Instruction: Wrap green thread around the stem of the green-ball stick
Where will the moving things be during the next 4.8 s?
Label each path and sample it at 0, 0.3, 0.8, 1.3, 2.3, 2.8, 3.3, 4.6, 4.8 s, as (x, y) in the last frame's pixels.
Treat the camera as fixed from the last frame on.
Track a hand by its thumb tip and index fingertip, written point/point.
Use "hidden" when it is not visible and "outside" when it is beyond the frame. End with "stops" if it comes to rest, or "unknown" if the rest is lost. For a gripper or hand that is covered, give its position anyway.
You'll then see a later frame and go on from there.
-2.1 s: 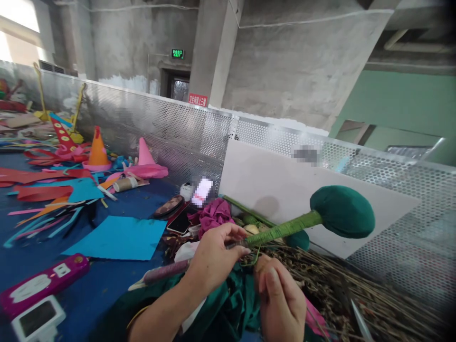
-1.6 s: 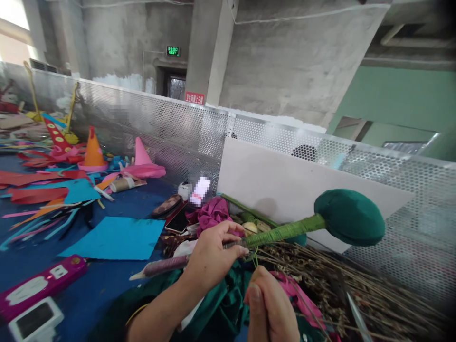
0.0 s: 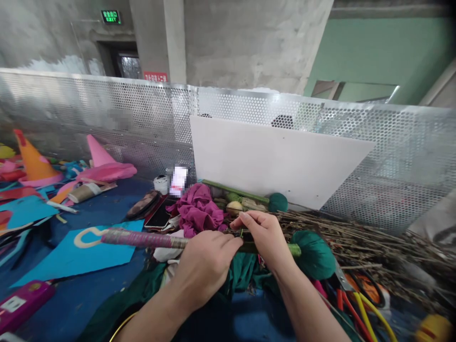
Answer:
stick with green fabric ball: (246, 247) (238, 240) (206, 215) (230, 222) (228, 216) (233, 221) (228, 233) (230, 232) (234, 241)
green thread: (242, 234) (240, 227) (279, 207) (273, 218) (219, 236) (222, 239) (224, 242) (232, 242) (235, 227)
left hand: (232, 247)/(241, 245) (222, 239)/(231, 237) (188, 221)/(200, 213) (211, 235)/(219, 223) (224, 234)/(222, 224) (222, 241)/(224, 218) (220, 241)/(227, 231) (223, 240)/(228, 233) (223, 245)/(230, 241)
right hand: (239, 213)/(231, 227) (248, 211)/(245, 228) (312, 201)/(309, 207) (285, 199)/(286, 204) (244, 239)/(235, 266) (225, 258)/(226, 281) (239, 237)/(230, 248) (247, 233)/(238, 246) (246, 226)/(236, 239)

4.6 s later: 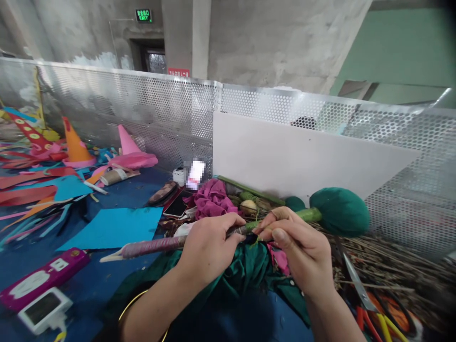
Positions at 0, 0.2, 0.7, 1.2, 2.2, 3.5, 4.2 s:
stick with green fabric ball: (249, 228) (252, 236) (264, 243) (260, 235) (250, 220) (250, 216) (259, 234)
green thread: (256, 237) (258, 222) (268, 232) (266, 221) (245, 262) (255, 229) (269, 226)
left hand: (241, 234)/(246, 228) (242, 239)/(248, 236) (250, 242)/(261, 240) (243, 234)/(253, 231) (230, 227)/(240, 219) (234, 225)/(241, 216) (241, 239)/(247, 236)
right hand: (273, 230)/(262, 241) (271, 222)/(259, 234) (266, 214)/(260, 231) (272, 219)/(270, 233) (274, 209)/(268, 202) (244, 255)/(235, 273) (269, 216)/(257, 222)

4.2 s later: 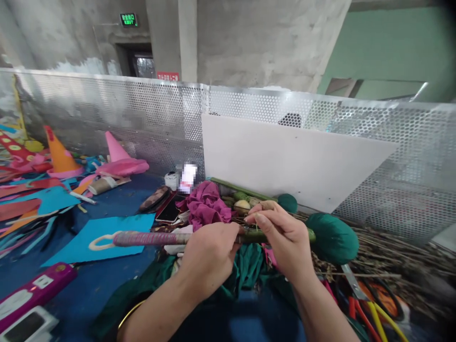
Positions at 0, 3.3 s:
stick with green fabric ball: (249, 235) (152, 172)
green thread: (256, 226) (238, 306)
left hand: (232, 241)/(238, 238) (135, 192)/(142, 182)
right hand: (256, 216)/(245, 223) (348, 338)/(339, 325)

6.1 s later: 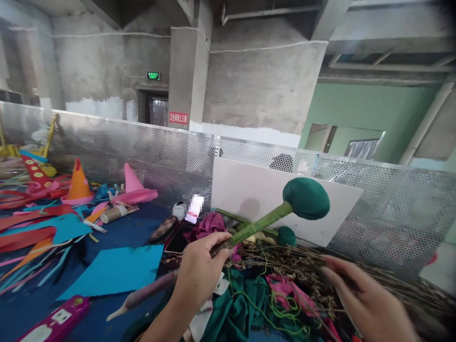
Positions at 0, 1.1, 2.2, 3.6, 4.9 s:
stick with green fabric ball: (239, 237) (249, 250) (271, 275) (254, 257) (257, 251)
green thread: (274, 299) (262, 261) (282, 290) (278, 285) (304, 310)
left hand: (226, 248)/(233, 238) (238, 259)/(244, 250) (257, 275)/(266, 272) (243, 264)/(252, 257) (244, 261)/(247, 235)

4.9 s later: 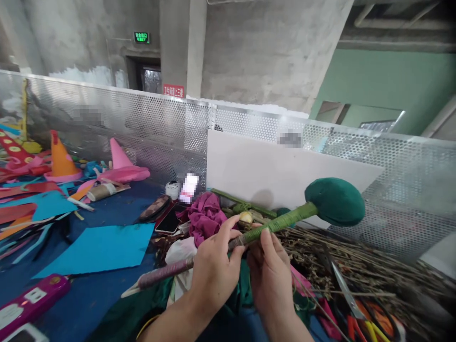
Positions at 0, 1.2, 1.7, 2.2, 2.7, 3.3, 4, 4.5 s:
stick with green fabric ball: (251, 236) (249, 231) (249, 235) (251, 251) (246, 252) (245, 253) (257, 252) (257, 248)
green thread: (303, 306) (296, 302) (285, 292) (274, 283) (272, 284) (271, 282) (270, 285) (273, 279)
left hand: (235, 245)/(240, 217) (240, 242)/(244, 234) (236, 243)/(242, 235) (245, 254)/(248, 247) (245, 253)/(244, 253) (241, 257)/(244, 256) (245, 250)/(254, 246) (240, 249)/(252, 245)
right hand: (267, 228)/(257, 233) (265, 243)/(257, 264) (256, 255)/(246, 271) (266, 243)/(256, 252) (264, 252)/(251, 259) (263, 247)/(249, 251) (261, 231)/(252, 241) (263, 228)/(253, 238)

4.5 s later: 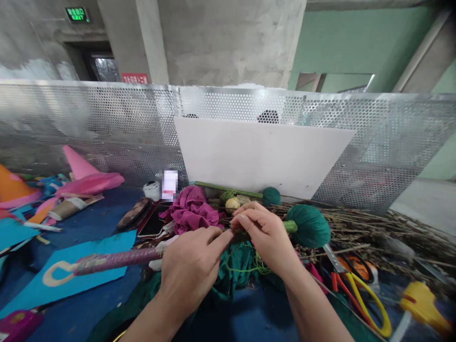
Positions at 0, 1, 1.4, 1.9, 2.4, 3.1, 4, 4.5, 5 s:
stick with green fabric ball: (237, 237) (224, 231) (217, 219) (221, 220) (224, 221) (233, 245) (243, 246) (218, 229) (221, 231)
green thread: (253, 266) (262, 263) (216, 234) (215, 239) (213, 245) (245, 278) (257, 270) (283, 214) hidden
left hand: (218, 242)/(232, 235) (206, 246)/(216, 229) (205, 238)/(213, 221) (212, 238)/(218, 222) (214, 237)/(218, 222) (221, 251)/(224, 252) (223, 251)/(235, 249) (200, 238)/(212, 227) (202, 247)/(213, 231)
right hand: (239, 216)/(231, 228) (278, 203)/(277, 211) (209, 246)/(210, 257) (238, 249)/(228, 281) (214, 272)/(205, 292) (231, 229)/(217, 239) (235, 216)/(227, 231) (316, 204)/(315, 221) unknown

